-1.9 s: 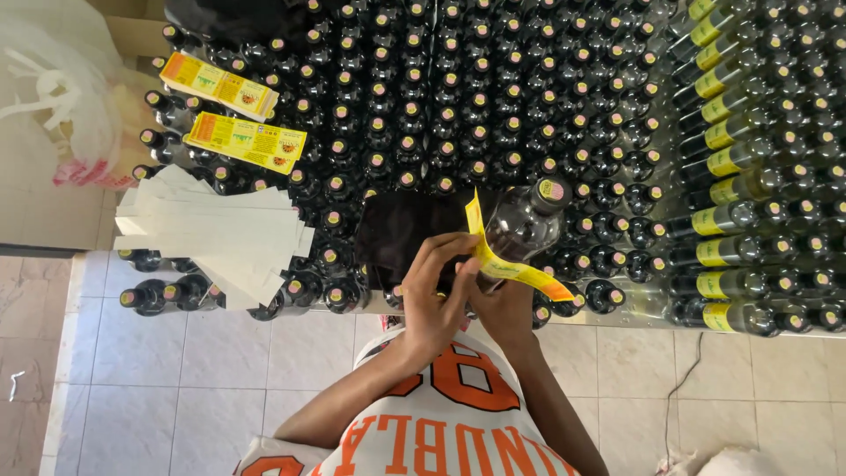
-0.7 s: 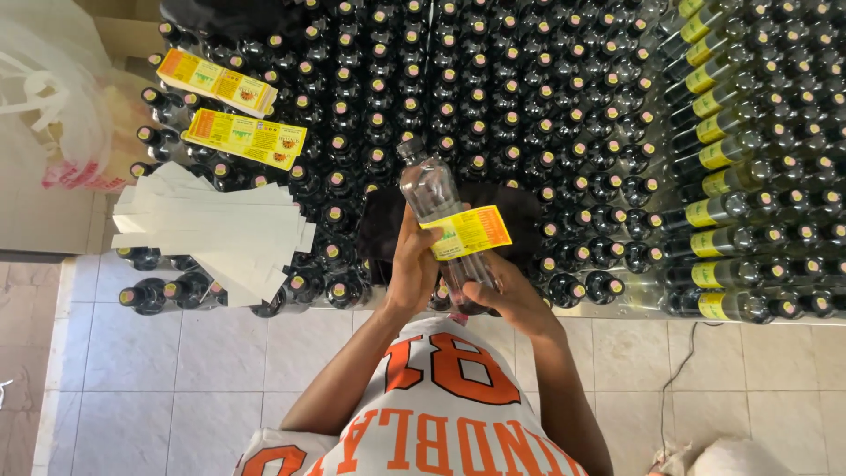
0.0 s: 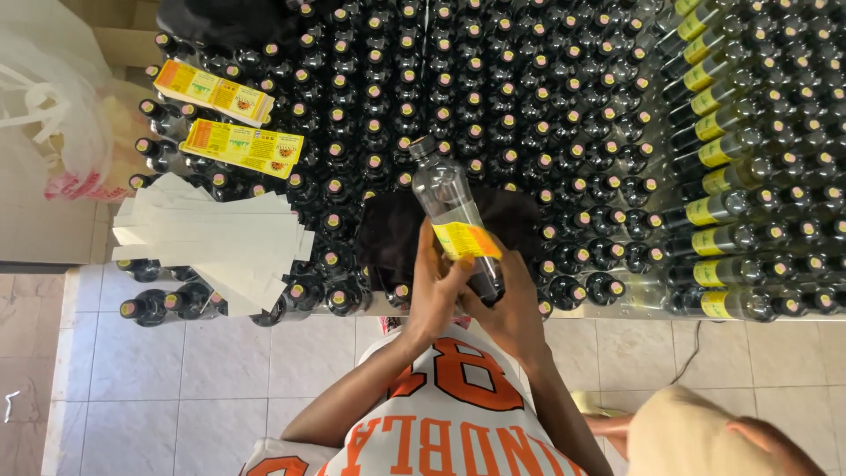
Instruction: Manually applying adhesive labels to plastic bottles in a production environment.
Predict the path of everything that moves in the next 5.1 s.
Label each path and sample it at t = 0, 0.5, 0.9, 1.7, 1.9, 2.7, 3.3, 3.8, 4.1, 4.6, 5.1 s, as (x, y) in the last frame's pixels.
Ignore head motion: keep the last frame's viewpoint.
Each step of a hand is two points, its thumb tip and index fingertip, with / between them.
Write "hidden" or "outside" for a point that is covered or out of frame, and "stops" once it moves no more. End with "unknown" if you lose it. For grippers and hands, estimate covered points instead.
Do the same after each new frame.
clear plastic bottle with black cap: (455, 219) (462, 220) (463, 218) (471, 214) (472, 219) (549, 243) (809, 207) (710, 178) stops
yellow adhesive label: (464, 241) (472, 243) (475, 235) (485, 230) (486, 234) (539, 268) (777, 207) (699, 181) stops
left hand: (469, 256)/(431, 212) (472, 240)/(429, 189) (476, 231)/(429, 174) (498, 234)/(455, 183) (495, 229)/(451, 184) (589, 277)/(566, 240) (730, 274)/(714, 180) (511, 268)/(485, 227) (511, 265)/(483, 227) (504, 265)/(479, 230) (467, 295)/(440, 267)
right hand: (462, 287)/(484, 239) (463, 278)/(502, 233) (468, 271)/(507, 230) (487, 265)/(524, 233) (490, 268)/(523, 237) (642, 277)/(682, 216) outside (738, 162)/(746, 153) (735, 173)/(740, 165) (709, 116)/(723, 94) (642, 15)/outside

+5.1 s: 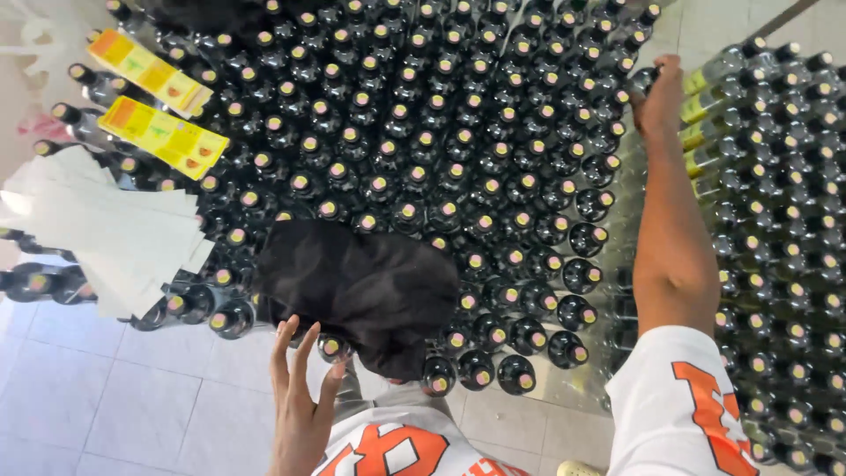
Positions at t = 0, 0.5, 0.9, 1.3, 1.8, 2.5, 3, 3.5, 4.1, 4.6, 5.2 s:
clear plastic bottle with black cap: (641, 87) (620, 189) (271, 332) (280, 297) (251, 295) (219, 280) (257, 276) (256, 283) (274, 287) (282, 286) (188, 298)
yellow adhesive label: (164, 136) (164, 136) (164, 136) (164, 136) (164, 136) (164, 136) (164, 136) (164, 136) (164, 136) (163, 143) (232, 213)
left hand: (338, 367)/(322, 327) (333, 340)/(328, 298) (291, 362)/(294, 317) (240, 351)/(244, 314) (254, 333)/(260, 299) (277, 320)/(280, 291) (273, 313)/(283, 288) (250, 271)/(257, 249) (202, 190)/(194, 159) (194, 174)/(199, 168) (152, 220)/(153, 206)
right hand: (628, 90)/(653, 59) (698, 143)/(804, 112) (385, 228)/(434, 179) (323, 224)/(362, 203) (299, 225)/(344, 194) (315, 222)/(335, 179) (318, 220)/(347, 187) (319, 221)/(349, 190) (323, 220)/(351, 190) (327, 219)/(353, 191) (306, 222)/(324, 185)

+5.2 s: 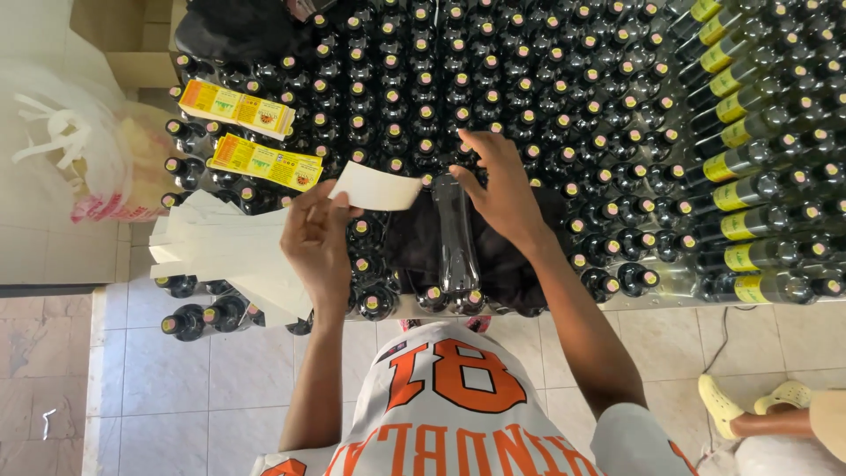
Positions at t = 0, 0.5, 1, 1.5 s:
yellow adhesive label: (377, 189) (469, 246) (498, 341) (499, 327)
left hand: (342, 200)/(340, 188) (447, 251)/(445, 235) (477, 316)/(485, 307) (478, 309)/(483, 305)
right hand: (451, 174)/(458, 138) (453, 257)/(458, 228) (459, 182)/(469, 159) (436, 171)/(443, 150)

